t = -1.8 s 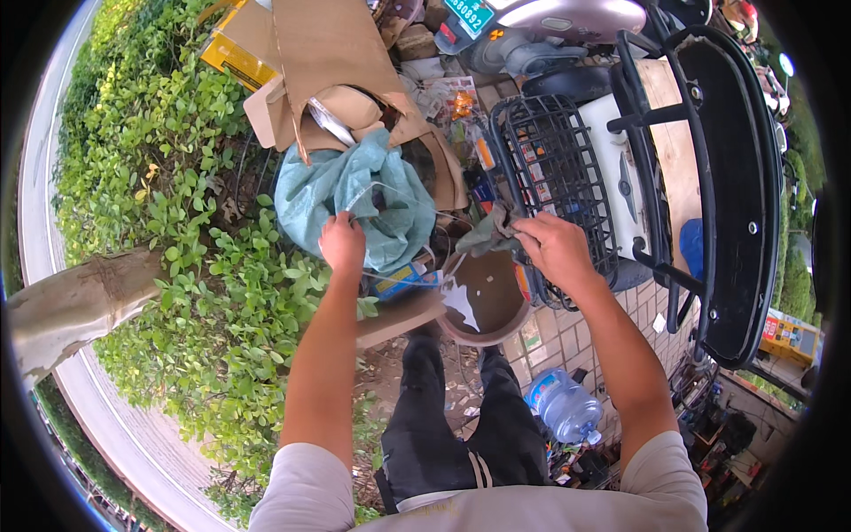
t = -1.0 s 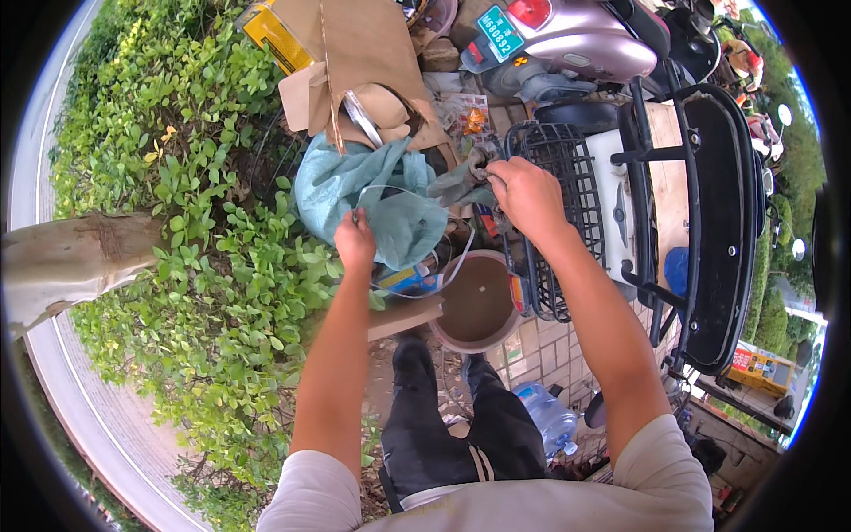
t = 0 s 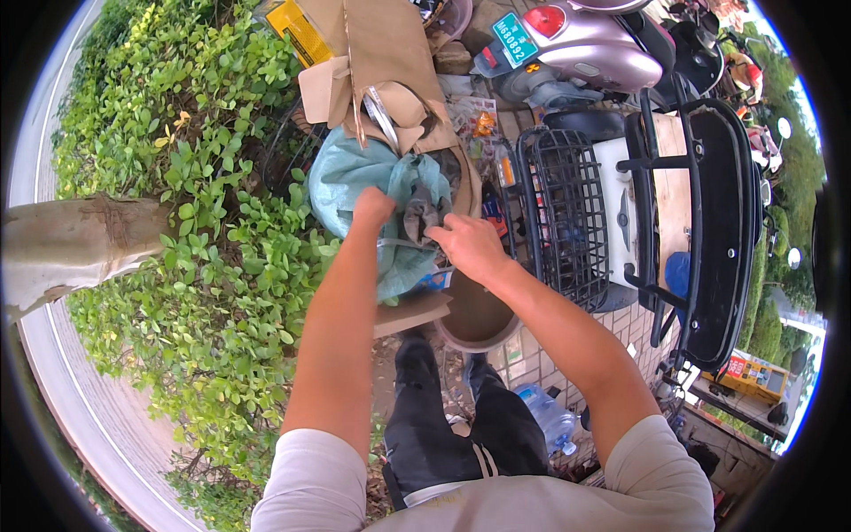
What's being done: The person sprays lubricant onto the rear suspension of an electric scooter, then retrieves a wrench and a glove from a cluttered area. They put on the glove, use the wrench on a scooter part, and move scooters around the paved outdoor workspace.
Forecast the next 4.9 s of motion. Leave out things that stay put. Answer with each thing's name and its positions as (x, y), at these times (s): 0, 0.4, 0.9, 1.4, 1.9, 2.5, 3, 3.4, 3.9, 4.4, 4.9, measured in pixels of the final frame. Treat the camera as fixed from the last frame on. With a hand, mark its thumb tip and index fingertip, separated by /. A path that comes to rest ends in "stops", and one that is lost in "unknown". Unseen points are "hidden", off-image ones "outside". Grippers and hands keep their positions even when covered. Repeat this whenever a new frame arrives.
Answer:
green and grey work glove: (422, 217) (369, 196) (606, 274) (653, 420) (697, 438) (692, 404) (697, 386) (713, 385) (736, 366) (748, 344) (747, 342)
teal plastic bag: (376, 206) (388, 189) (369, 174) (401, 188) (401, 188) hidden hidden hidden hidden hidden hidden
left hand: (397, 197)/(380, 200) (329, 177)/(330, 180) (285, 124)/(269, 123) (600, 398)/(596, 392) (697, 439)/(701, 429) (695, 398)/(698, 393) (691, 396)/(692, 394) (709, 397)/(711, 397) (725, 388)/(728, 387) (732, 362)/(733, 358) (733, 365)/(734, 361)
right hand: (448, 242)/(439, 237) (396, 214)/(389, 207) (626, 305)/(632, 284) (669, 418)/(667, 413) (700, 439)/(702, 430) (688, 415)/(683, 417) (695, 389)/(699, 380) (710, 381)/(711, 373) (739, 363)/(743, 353) (755, 333)/(759, 332) (757, 331)/(755, 323)

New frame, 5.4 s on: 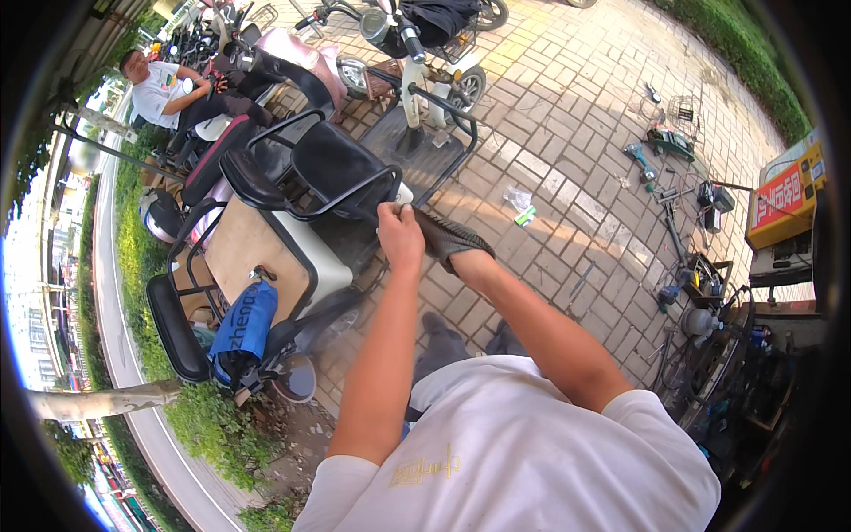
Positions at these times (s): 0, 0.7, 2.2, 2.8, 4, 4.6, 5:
green and grey work glove: (445, 237) (447, 240) (457, 236) (423, 243) (449, 247) (457, 252) (457, 251)
long steel rod tool: hidden hidden (411, 247) (391, 274) (431, 242) stops
left hand: (404, 204)/(400, 210) (402, 223)/(399, 220) (420, 250)/(413, 247) (384, 271)/(378, 266) (428, 242)/(423, 233) (430, 243)/(426, 233) (431, 236)/(428, 228)
right hand: (433, 237)/(426, 244) (473, 227)/(442, 218) (460, 240)/(455, 236) (424, 248)/(416, 242) (441, 252)/(440, 250) (449, 254)/(449, 252) (450, 254)/(449, 252)

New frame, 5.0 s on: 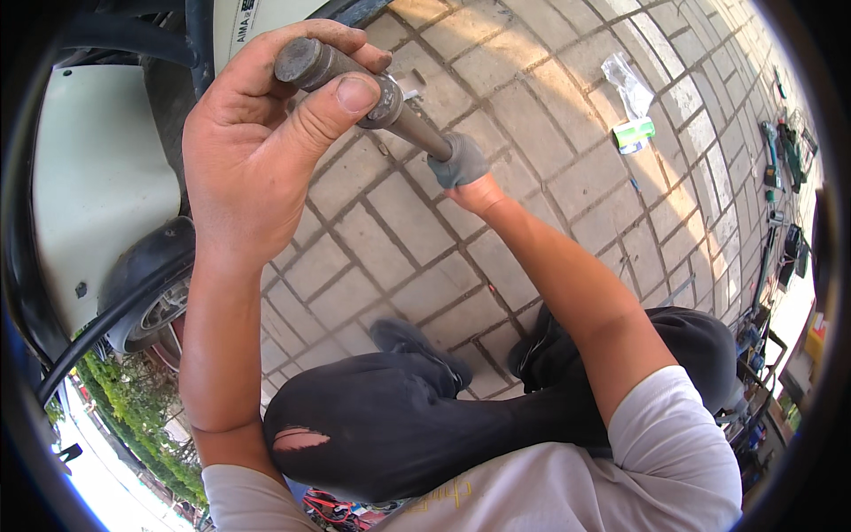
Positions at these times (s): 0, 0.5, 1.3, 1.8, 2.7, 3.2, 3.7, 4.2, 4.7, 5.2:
green and grey work glove: (457, 161) (461, 169) (472, 188) (482, 181) (492, 154) (458, 158) (424, 185) (490, 64) (729, 366) outside
long steel rod tool: (394, 114) (379, 114) (284, 156) (280, 143) (179, 156) (129, 153) (140, 104) (104, 161) (578, 200) (665, 403)
left hand: (354, 87)/(353, 40) (284, 59)/(287, 26) (41, 190)/(67, 140) unknown
right hand: (436, 165)/(435, 158) (440, 170)/(445, 172) (449, 192)/(452, 190) (460, 185)/(462, 181) (463, 137)/(464, 162) (428, 158)/(417, 164) (415, 157)/(404, 172) (491, 53)/(484, 49) (733, 357)/(738, 349) (619, 526)/(619, 521)

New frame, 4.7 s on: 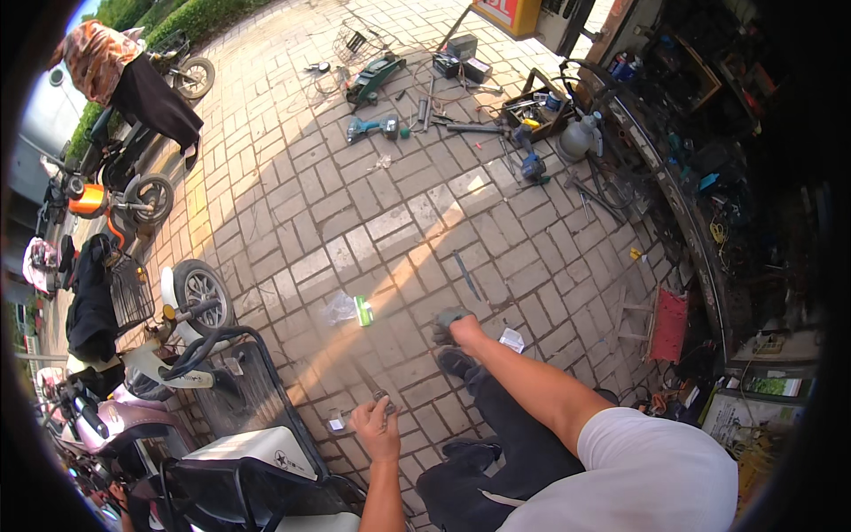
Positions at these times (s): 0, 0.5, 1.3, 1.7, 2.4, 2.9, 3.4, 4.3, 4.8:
green and grey work glove: (448, 325) (609, 353) (585, 208) (553, 128) (468, 80) (427, 81) (422, 69) (360, 185) (388, 512)
long steel rod tool: (375, 391) (545, 269) (566, 194) (566, 194) (566, 194) (566, 194) (566, 194) hidden hidden
left hand: (398, 411)/(386, 401) (575, 241)/(569, 226) (397, 389)/(394, 397) (397, 295)/(399, 305) (415, 75)/(409, 85) (422, 58)/(416, 66) (408, 64)/(406, 70) (387, 240)/(377, 245) outside
right hand: (443, 322)/(439, 319) (606, 339)/(602, 338) (578, 198)/(574, 200) (543, 123)/(540, 127) (463, 82)/(457, 84) (424, 79)/(425, 81) (426, 65)/(428, 71) (409, 156)/(397, 154) (415, 514)/(408, 499)

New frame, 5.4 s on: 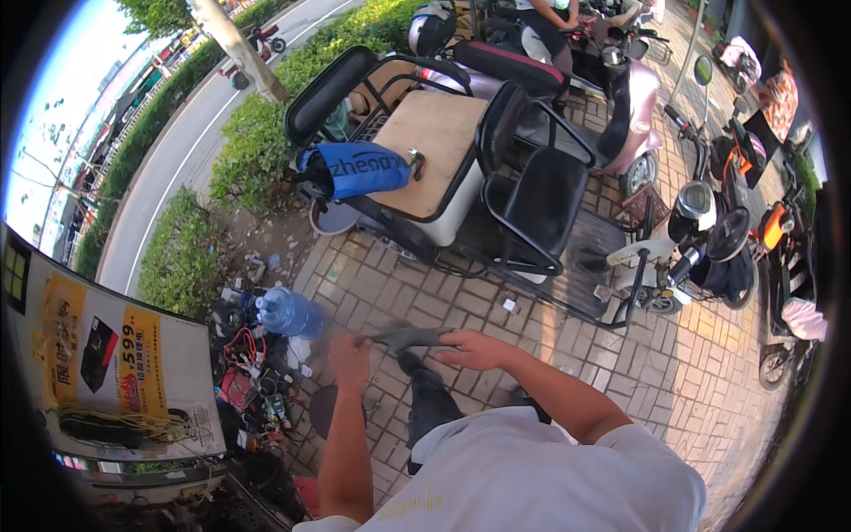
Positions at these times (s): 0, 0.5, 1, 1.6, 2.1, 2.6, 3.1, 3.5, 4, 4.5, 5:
green and grey work glove: (410, 339) (292, 261) (214, 237) (289, 90) (340, 83) (324, 98) (315, 110) hidden hidden hidden hidden
teal plastic bag: hidden (318, 106) (318, 106) (318, 106) (318, 106) (318, 105) (321, 111) (329, 122) (332, 115) (332, 115) hidden
left hand: (365, 342)/(361, 341) (269, 268)/(270, 269) (207, 223)/(206, 223) (281, 88)/(281, 87) (334, 77)/(335, 77) (317, 98)/(319, 99) (308, 107)/(312, 107) (310, 114)/(305, 114) (299, 89)/(299, 89) (287, 172)/(287, 176) (306, 209)/(299, 248)
right hand: (436, 355)/(439, 353) (345, 247)/(344, 242) (464, 176)/(467, 180) (363, 338)/(363, 340) (256, 317)/(258, 324) (227, 302)/(232, 307) (233, 268)/(233, 273) (228, 281)/(230, 288) (241, 285)/(242, 288) (246, 315)/(246, 316) (272, 353)/(299, 317)

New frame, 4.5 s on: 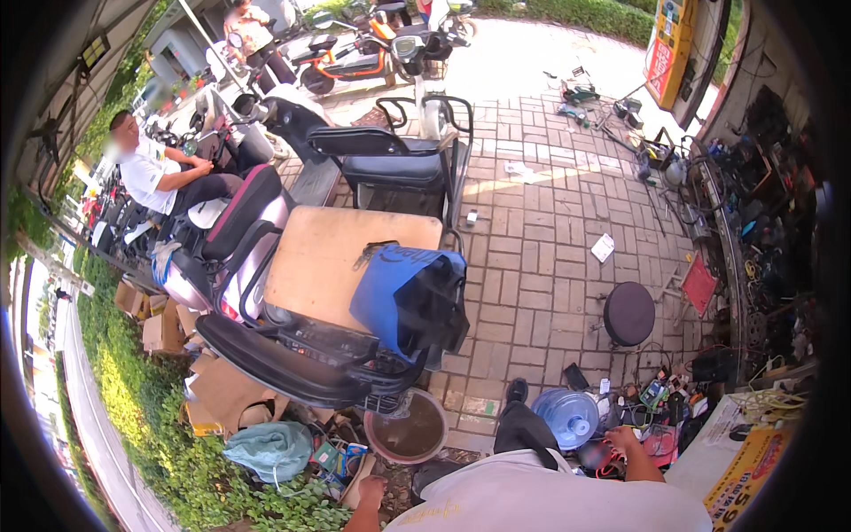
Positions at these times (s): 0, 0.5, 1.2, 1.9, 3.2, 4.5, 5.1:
left hand: (377, 478)/(383, 477) (525, 189)/(564, 187) (570, 98)/(581, 109) (481, 83)/(477, 90) (416, 75)/(418, 82) outside/(375, 2) outside
right hand: (606, 432)/(606, 436) (648, 204)/(608, 195) (590, 139)/(589, 139) (591, 95)/(592, 101) (494, 33)/(497, 38) (375, 3)/(375, 6) outside

